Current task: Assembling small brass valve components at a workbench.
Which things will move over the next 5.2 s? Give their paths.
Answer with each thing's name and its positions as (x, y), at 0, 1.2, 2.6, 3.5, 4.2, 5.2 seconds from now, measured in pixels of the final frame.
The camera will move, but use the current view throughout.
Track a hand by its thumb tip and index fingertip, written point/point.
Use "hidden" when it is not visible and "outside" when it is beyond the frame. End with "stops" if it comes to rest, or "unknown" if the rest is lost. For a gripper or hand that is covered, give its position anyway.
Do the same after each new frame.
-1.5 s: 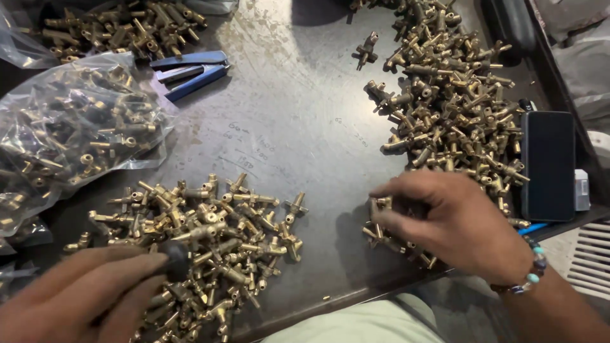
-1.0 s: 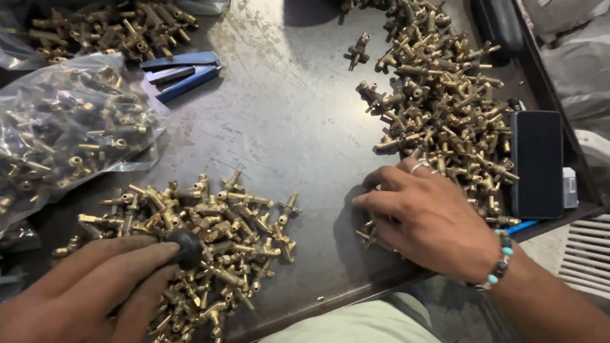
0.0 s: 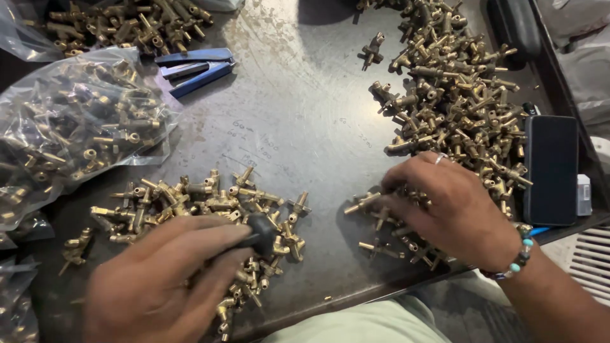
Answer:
black round knob: (259, 234) (336, 223) (135, 234) (304, 239) (318, 241) (276, 253)
brass valve: (365, 203) (357, 226) hidden hidden hidden hidden
brass valve: hidden hidden (361, 205) (335, 235) (339, 237) (301, 254)
left hand: (245, 256)/(241, 226) (319, 241)/(324, 218) (118, 257)/(105, 241) (283, 260)/(285, 240) (294, 259)/(300, 240) (255, 276)/(256, 254)
right hand: (384, 205)/(390, 188) (363, 231)/(353, 218) (374, 215)/(366, 197) (353, 225)/(338, 241) (345, 230)/(330, 242) (318, 247)/(303, 244)

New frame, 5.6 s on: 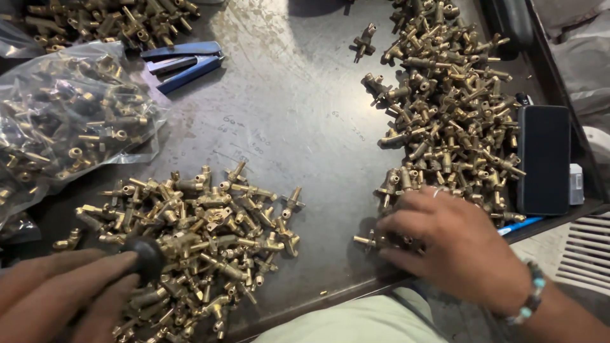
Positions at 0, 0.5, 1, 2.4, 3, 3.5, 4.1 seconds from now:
black round knob: (144, 259) (307, 266) (345, 263) (169, 248) (300, 234) (329, 224) (328, 234)
brass valve: (376, 242) (360, 250) (363, 262) hidden hidden hidden hidden
brass valve: hidden hidden hidden hidden (365, 185) (349, 217) (350, 231)
left hand: (128, 271)/(121, 253) (292, 288)/(286, 260) (327, 282)/(328, 257) (159, 267)/(143, 245) (283, 255)/(280, 232) (311, 244)/(312, 226) (309, 254)/(308, 225)
right hand: (387, 254)/(384, 227) (370, 266)/(362, 244) (366, 268)/(353, 260) (378, 165)/(369, 131) (381, 176)/(368, 174) (369, 207)/(352, 214) (352, 231)/(339, 231)

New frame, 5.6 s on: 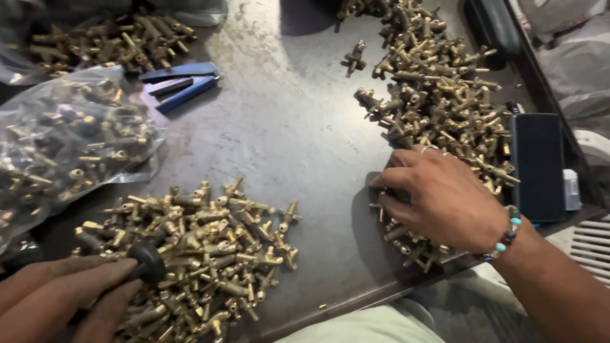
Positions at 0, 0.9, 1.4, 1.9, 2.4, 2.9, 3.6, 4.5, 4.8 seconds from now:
black round knob: (147, 263) (315, 238) (312, 231) (315, 243) (325, 252) (305, 258) (235, 268) (305, 254) (309, 245)
brass valve: hidden (354, 228) (346, 225) (337, 243) (345, 254) (325, 256) (271, 260) hidden hidden
brass valve: hidden (351, 253) (351, 253) (351, 253) (351, 253) (351, 253) (351, 253) (343, 234) (345, 235)
left hand: (135, 279)/(126, 260) (298, 261)/(295, 236) (297, 252)/(294, 226) (298, 263)/(300, 237) (302, 271)/(307, 253) (285, 263)/(293, 246) (224, 286)/(217, 260) (287, 278)/(284, 254) (294, 265)/(292, 243)
right hand: (377, 208)/(371, 183) (377, 231)/(362, 215) (371, 223)/(351, 223) (353, 242)/(339, 251) (351, 253)/(340, 263) (340, 267)/(330, 242) (322, 275)/(302, 239) (362, 236)/(349, 224) (362, 232)/(349, 226)

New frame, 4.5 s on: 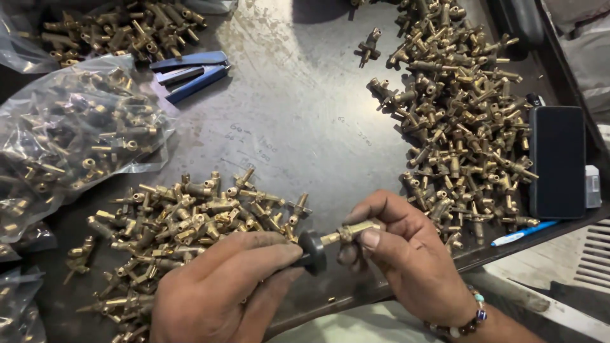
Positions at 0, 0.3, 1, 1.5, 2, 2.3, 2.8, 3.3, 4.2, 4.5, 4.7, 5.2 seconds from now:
black round knob: (312, 252) (316, 243) (331, 249) (324, 245) (238, 265) (162, 259) (314, 259) (341, 243) (347, 260) (328, 268) (328, 265) (317, 260)
brass valve: (350, 232) (351, 233) (351, 246) (349, 241) (271, 251) hidden hidden hidden hidden hidden hidden hidden
brass valve: hidden hidden hidden hidden hidden (411, 178) (370, 222) (364, 240) (365, 261) (344, 269) (346, 266) (336, 259)
left hand: (293, 276)/(291, 252) (301, 263)/(299, 241) (317, 270)/(314, 243) (307, 265)/(308, 242) (211, 289)/(220, 260) (151, 280)/(147, 258) (290, 285)/(293, 262) (316, 262)/(318, 241) (325, 282)/(333, 263) (307, 265)/(313, 259) (308, 267)/(314, 257) (296, 270)/(301, 257)
right hand: (368, 235)/(356, 222) (368, 230)/(355, 224) (358, 253)/(352, 238) (358, 256)/(353, 236) (329, 271)/(316, 227) (405, 196)/(423, 181) (391, 221)/(379, 211) (382, 230)/(367, 231) (369, 270)/(365, 255) (358, 277)/(359, 262) (358, 277)/(358, 265) (343, 256)/(335, 257)

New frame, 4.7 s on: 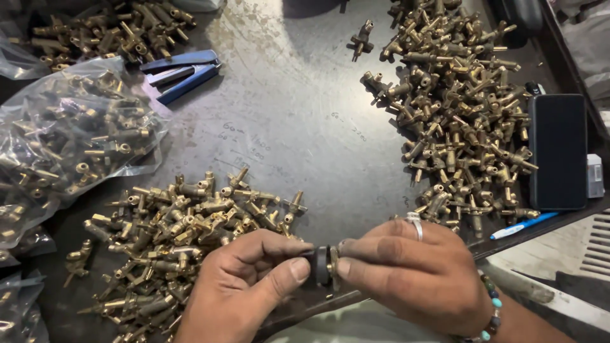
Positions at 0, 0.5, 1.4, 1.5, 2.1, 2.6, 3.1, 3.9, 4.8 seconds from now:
black round knob: (320, 265) (307, 261) (186, 247) (202, 247) (325, 247) (319, 239) (328, 237) (294, 250) (208, 235)
brass valve: hidden hidden (368, 221) (373, 226) (361, 233) (348, 228) (351, 232) (314, 245) (304, 184)
left hand: (299, 268)/(306, 257) (286, 272)/(290, 259) (172, 270)/(167, 244) (190, 268)/(184, 243) (307, 267)/(305, 241) (305, 257)/(299, 236) (313, 254)/(310, 231) (276, 269)/(275, 239) (195, 263)/(186, 239)
right hand: (348, 278)/(346, 266) (335, 255)/(328, 256) (376, 232)/(367, 215) (377, 235)/(364, 212) (377, 207)/(369, 213) (368, 220)/(357, 221) (362, 228)/(352, 229) (327, 261)/(330, 241) (433, 169)/(423, 151)

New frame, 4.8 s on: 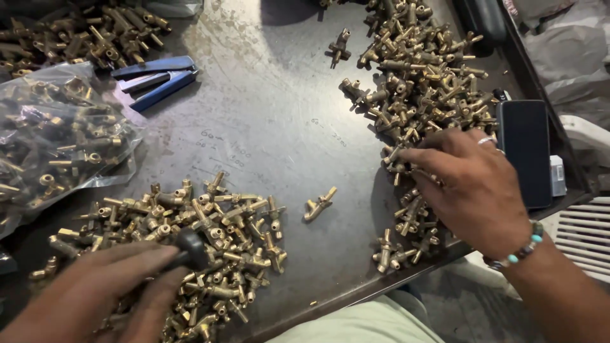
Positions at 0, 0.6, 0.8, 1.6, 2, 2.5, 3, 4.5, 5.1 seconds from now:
black round knob: (190, 249) (319, 213) (309, 204) (326, 231) (314, 244) (299, 244) (259, 249) (289, 250) (321, 244)
brass valve: hidden (366, 178) (378, 186) (347, 231) (338, 240) (326, 242) (288, 244) hidden hidden
brass valve: hidden hidden hidden hidden hidden hidden hidden (342, 205) (344, 244)
left hand: (176, 278)/(166, 254) (300, 220)/(303, 217) (300, 221)/(293, 202) (312, 248)/(313, 227) (296, 261)/(292, 236) (283, 263)/(283, 237) (243, 272)/(239, 253) (277, 269)/(272, 245) (305, 261)/(299, 238)
right hand: (415, 175)/(405, 158) (376, 185)/(380, 173) (392, 193)/(385, 175) (354, 223)/(342, 242) (337, 249)/(328, 247) (329, 252)/(328, 239) (330, 255)/(315, 228) (355, 214)/(352, 198) (358, 241)/(344, 233)

